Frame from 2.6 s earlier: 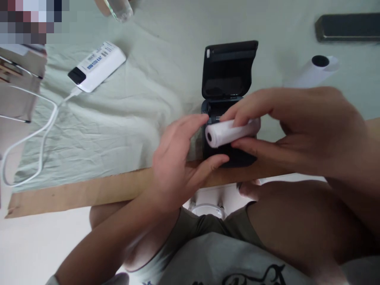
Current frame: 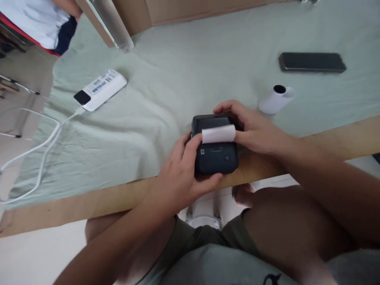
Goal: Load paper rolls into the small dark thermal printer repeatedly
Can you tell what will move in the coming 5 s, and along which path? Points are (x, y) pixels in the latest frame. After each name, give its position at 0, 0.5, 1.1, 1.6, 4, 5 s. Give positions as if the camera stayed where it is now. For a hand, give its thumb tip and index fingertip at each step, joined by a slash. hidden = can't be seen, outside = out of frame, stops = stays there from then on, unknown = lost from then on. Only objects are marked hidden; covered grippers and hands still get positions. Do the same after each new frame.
white paper roll with wide black core: (275, 100) (275, 100) (275, 100) (275, 100) (275, 100) (270, 112)
left hand: (218, 172)/(204, 132) (215, 174)/(199, 131) (217, 173)/(198, 130) (221, 177)/(197, 130) stops
right hand: (215, 131)/(209, 114) (220, 126)/(215, 111) (223, 140)/(216, 107) (216, 120)/(224, 117) unknown

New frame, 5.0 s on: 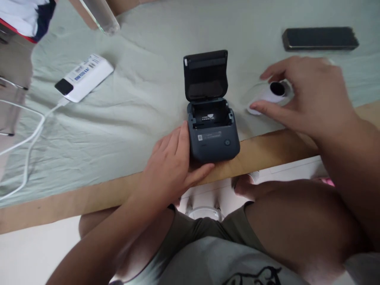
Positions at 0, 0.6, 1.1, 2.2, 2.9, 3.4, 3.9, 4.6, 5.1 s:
white paper roll with wide black core: (269, 97) (251, 109) (227, 102) (204, 116) (208, 118) (215, 137) (212, 112) stops
left hand: (211, 160)/(189, 123) (212, 161)/(190, 123) (211, 163)/(190, 123) (210, 163)/(212, 133) (208, 163)/(216, 139) (206, 162)/(211, 137) (206, 162)/(193, 115) (208, 161)/(196, 128) (209, 162)/(191, 120)
right hand: (247, 101)/(252, 80) (241, 120)/(246, 91) (223, 109)/(213, 99) (221, 127)/(209, 132) (228, 121)/(225, 107) (216, 109)/(210, 92) (213, 117)/(203, 101) (230, 123)/(212, 92) (226, 114)/(220, 89)

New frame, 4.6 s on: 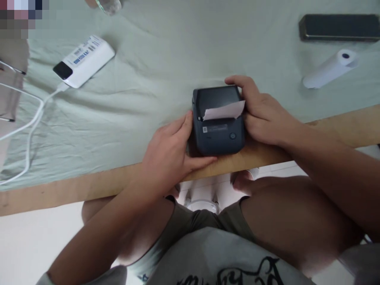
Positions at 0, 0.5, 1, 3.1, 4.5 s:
white paper roll with wide black core: (223, 112) (223, 112) (223, 112) hidden (262, 81)
left hand: (210, 155)/(200, 121) (211, 156)/(195, 112) stops
right hand: (235, 117)/(219, 83) (233, 107)/(228, 79) unknown

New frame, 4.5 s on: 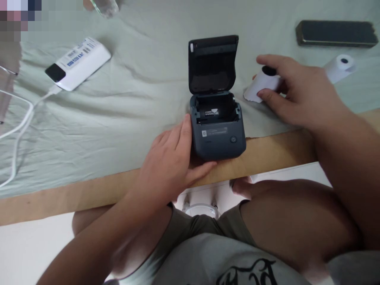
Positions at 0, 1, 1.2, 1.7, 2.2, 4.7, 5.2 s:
small dark thermal printer: (218, 127) (218, 127) (216, 125) (217, 126) (219, 127) (209, 124) (209, 124)
white paper roll with narrow core: (338, 69) (338, 69) (336, 77) hidden hidden hidden hidden
left hand: (210, 160)/(192, 115) (211, 158)/(192, 115) (210, 157)/(193, 115) (211, 158)/(192, 113) (214, 162)/(194, 116) (215, 176)/(217, 159) (220, 175)/(202, 147)

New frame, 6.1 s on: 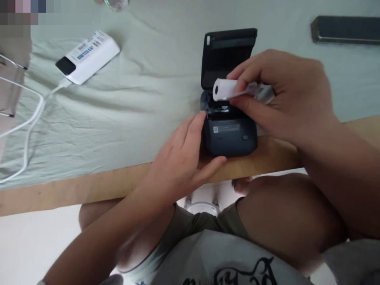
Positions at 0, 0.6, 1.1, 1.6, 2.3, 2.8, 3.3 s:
white paper roll with narrow core: (236, 89) (226, 108) (224, 106) (234, 132) (235, 105) stops
left hand: (225, 157)/(213, 112) (226, 162)/(226, 112) (217, 159)/(226, 134) (219, 161)/(226, 133) (216, 157)/(217, 115) (225, 157)/(206, 108) (222, 160)/(204, 113)
right hand: (232, 99)/(236, 102) (231, 126)/(228, 132) (233, 82)/(230, 34) (242, 100)/(270, 123) (221, 112)/(273, 114) (243, 98)/(259, 125) (241, 112)/(251, 125)

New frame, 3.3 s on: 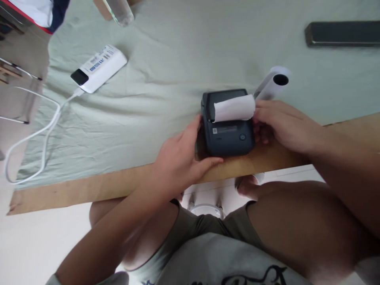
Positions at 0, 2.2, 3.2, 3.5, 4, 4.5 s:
white paper roll with narrow core: (233, 108) hidden (312, 80) (315, 79) (312, 81) (319, 77)
left hand: (222, 160)/(204, 115) (219, 153)/(204, 119) (217, 154)/(209, 113) (217, 154)/(221, 111) (217, 157)/(227, 125) (218, 159)/(220, 121)

